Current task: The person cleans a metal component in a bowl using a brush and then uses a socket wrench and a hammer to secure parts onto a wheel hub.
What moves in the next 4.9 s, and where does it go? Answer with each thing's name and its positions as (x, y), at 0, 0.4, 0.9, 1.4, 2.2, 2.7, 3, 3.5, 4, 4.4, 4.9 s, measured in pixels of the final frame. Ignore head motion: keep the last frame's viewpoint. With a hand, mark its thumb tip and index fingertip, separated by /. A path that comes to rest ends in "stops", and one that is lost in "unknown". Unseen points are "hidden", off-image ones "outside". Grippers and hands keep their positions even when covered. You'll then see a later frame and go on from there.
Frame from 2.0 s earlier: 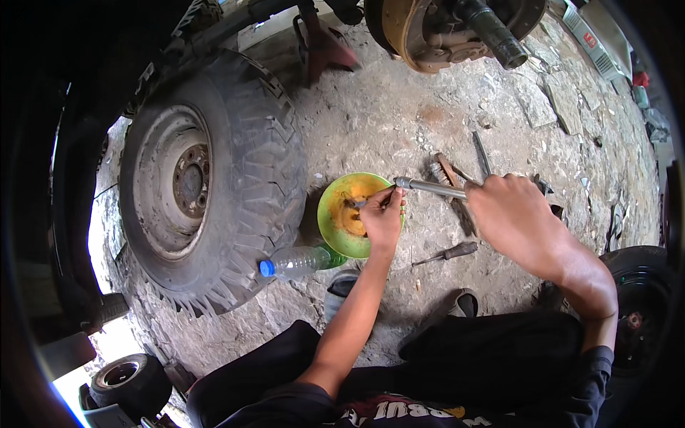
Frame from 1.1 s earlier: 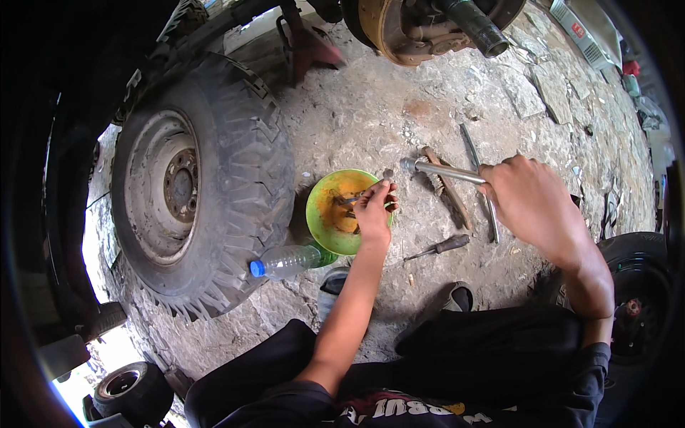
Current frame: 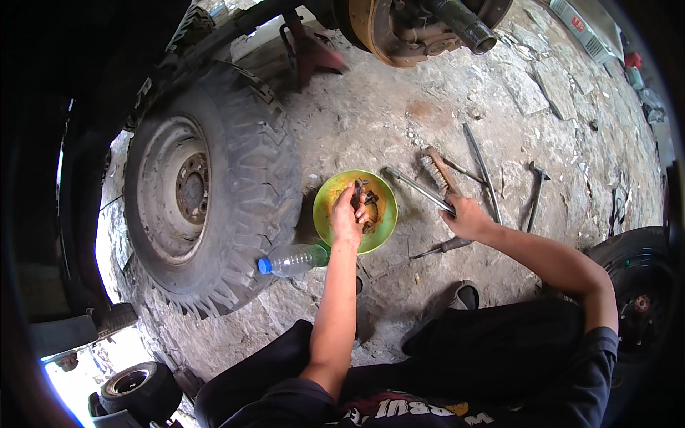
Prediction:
long chrome socket wrench extension: (430, 196) (429, 198) (427, 198) (429, 197) (424, 213) (426, 212) stops
wooden-handled wire brush: (444, 177) (444, 177) (444, 177) (444, 177) (444, 177) (444, 177) (444, 177) (446, 172) (462, 192) (456, 182) (451, 179)
left hand: (351, 186)/(358, 190) (350, 184)/(360, 193) (333, 186)/(330, 183) (341, 184)/(347, 191) (356, 198)/(353, 193) (357, 209)/(353, 200) (347, 213)/(342, 203) (358, 167)/(351, 174) (444, 164)/(428, 165) (417, 159)/(406, 144) (406, 172)/(395, 164)
right hand: (443, 211)/(451, 207) (443, 217)/(451, 208) (442, 220)/(450, 209) (447, 213)/(451, 209) (404, 209)/(399, 196) (381, 205)/(368, 197) (378, 205)/(369, 192) (415, 201)/(419, 194) (467, 213)/(474, 209) (459, 207)/(465, 194) (453, 198)/(461, 194)

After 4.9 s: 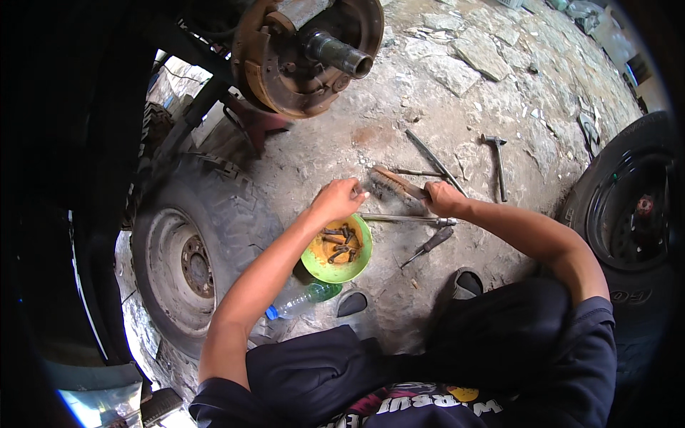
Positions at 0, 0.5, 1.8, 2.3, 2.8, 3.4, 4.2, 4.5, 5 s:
long chrome socket wrench extension: (406, 219) (406, 219) (406, 219) (406, 219) (400, 219) (399, 172) (332, 187) (349, 189) (368, 185)
steel handle bar: (437, 164) (433, 161) (404, 184) (415, 172) (426, 175) stops
left hand: (366, 196)/(356, 192) (361, 194)/(356, 188) (374, 150)/(384, 156) (369, 160)/(370, 164) (374, 186)/(374, 184) (383, 195)/(376, 180) (331, 205)/(348, 222) (350, 201)/(368, 213) (363, 181)/(388, 185)
right hand: (423, 200)/(429, 194) (427, 190)/(431, 173) (413, 191)/(409, 204) (434, 181)/(440, 187) (421, 226)/(424, 212) (425, 170)/(435, 163) (373, 254)/(375, 253) (383, 251)/(382, 269) (397, 232)/(399, 253)

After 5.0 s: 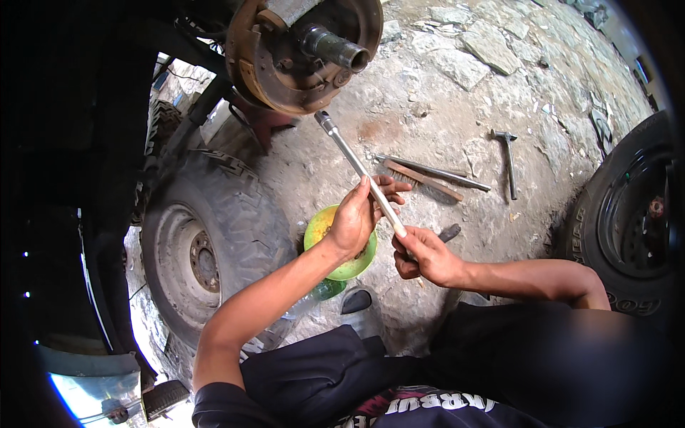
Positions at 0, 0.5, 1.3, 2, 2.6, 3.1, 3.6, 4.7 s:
long chrome socket wrench extension: (369, 182) (391, 179) (392, 182) (358, 133) (374, 120) (380, 122) (372, 130) (367, 125)
claw hammer with dark handle: (510, 162) (510, 162) (510, 162) (510, 162) (510, 162) (510, 162) (510, 162) (489, 246)
left hand: (365, 178)/(391, 182) (374, 173)/(387, 167) (403, 247)/(425, 237) (323, 144)/(324, 136) (383, 164)/(408, 160) (395, 137)/(420, 147) (376, 122)/(399, 142) (360, 108)/(385, 123)
right hand: (400, 230)/(402, 252) (415, 198)/(418, 197) (378, 148)/(372, 136) (329, 95)/(319, 100) (327, 85)/(323, 91) (415, 99)/(418, 108) (443, 221)/(447, 207) (468, 247)/(467, 242)

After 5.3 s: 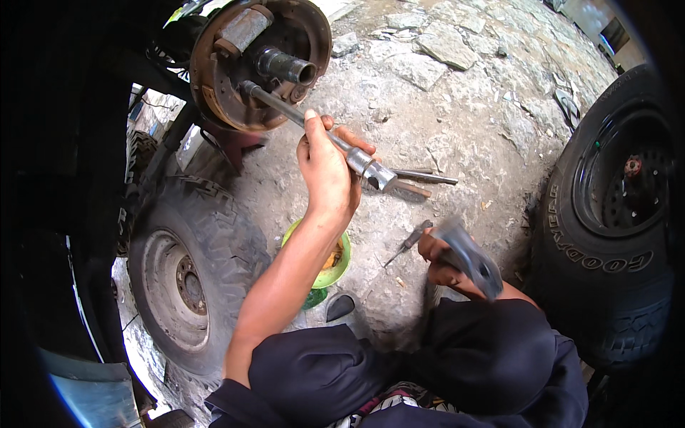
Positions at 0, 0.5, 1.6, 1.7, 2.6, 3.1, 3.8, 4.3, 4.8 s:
long chrome socket wrench extension: (315, 128) (309, 128) (314, 124) (307, 129) (309, 124) (315, 121) (314, 126) (344, 186) (307, 154)
claw hammer with dark handle: (455, 257) (433, 235) (432, 208) (440, 213) (456, 270) (448, 257) (407, 217) (439, 157) (427, 139)
left hand: (307, 113)/(329, 124) (306, 111)/(330, 122) (305, 110)/(327, 122) (305, 112)/(326, 124) (306, 105)/(328, 117) (304, 106)/(326, 117) (308, 109)/(326, 120) (323, 160)/(347, 174) (285, 132)/(310, 140)
right hand: (422, 247)/(422, 238) (417, 243)/(419, 242) (444, 229)/(422, 224) (459, 232)/(427, 224) (414, 239)/(416, 241) (417, 246)/(418, 246) (431, 214)/(418, 222) (445, 163)/(446, 170) (425, 153)/(430, 149)

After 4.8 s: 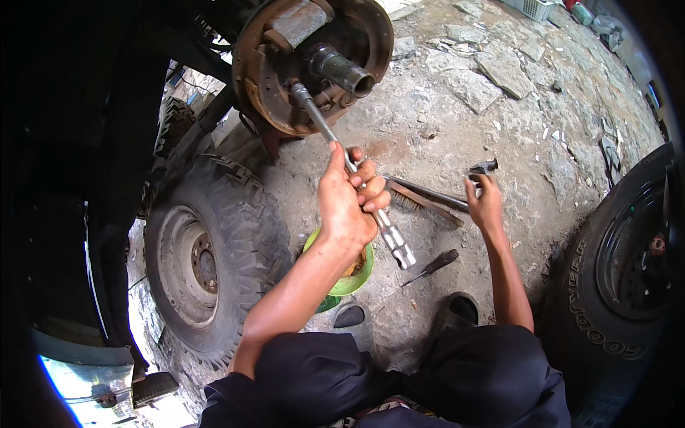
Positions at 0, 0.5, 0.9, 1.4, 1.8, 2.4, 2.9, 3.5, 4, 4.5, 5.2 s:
long chrome socket wrench extension: (353, 171) (362, 153) (367, 151) (362, 151) (363, 153) (363, 151) (361, 154) (366, 150) (368, 142) (361, 142) (363, 145)
steel handle bar: (428, 193) (432, 194) (434, 192) (451, 190) (468, 204) (472, 187) (478, 183) (438, 218) (444, 208) (440, 216) (369, 320)
claw hammer with dark handle: (481, 186) (493, 193) stops
left hand: (333, 143)/(358, 158) (335, 115)/(358, 129) (345, 115)/(365, 129) (344, 116)/(364, 130) (340, 114)/(360, 128) (338, 110)/(359, 125) (338, 113)/(359, 127) (337, 113)/(363, 129) (359, 111)/(383, 136) (429, 262)/(404, 261) (377, 147)/(407, 151)
right hand: (468, 182)/(474, 178) (446, 196)/(453, 191) (440, 195)/(446, 192) (454, 190)/(462, 195) (489, 177)/(491, 192) (484, 158)/(487, 168) (484, 154)/(486, 167) (517, 157)/(516, 148) (509, 105)/(514, 124) (502, 110)/(512, 127) (360, 216)/(381, 229)

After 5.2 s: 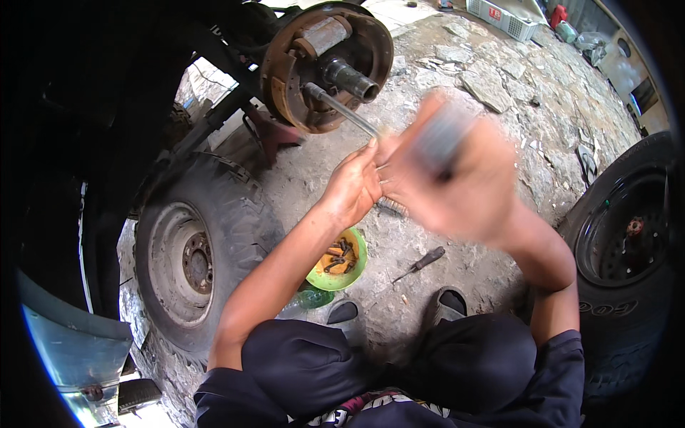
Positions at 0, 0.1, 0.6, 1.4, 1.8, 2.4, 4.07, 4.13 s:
long chrome socket wrench extension: (377, 134) (381, 131) (375, 137) (373, 136) (366, 144) (371, 148) (370, 132) (353, 128)
steel handle bar: (442, 139) (417, 213) (416, 216) (444, 184) (418, 211) (463, 168) (432, 198) (432, 198)
left hand: (381, 143)/(404, 148) (377, 132)/(399, 141) (379, 126)/(396, 141) (356, 120)/(373, 123) (352, 126)/(375, 130) (347, 125)/(371, 131) (340, 110)/(363, 104) (336, 109)/(354, 106)
right hand: (390, 166)/(405, 175) (334, 263)/(324, 258) (379, 274)/(382, 253) (415, 195)/(401, 155) (392, 221)/(398, 161) (433, 172)/(452, 179) (397, 171)/(406, 160) (392, 162)/(395, 161)

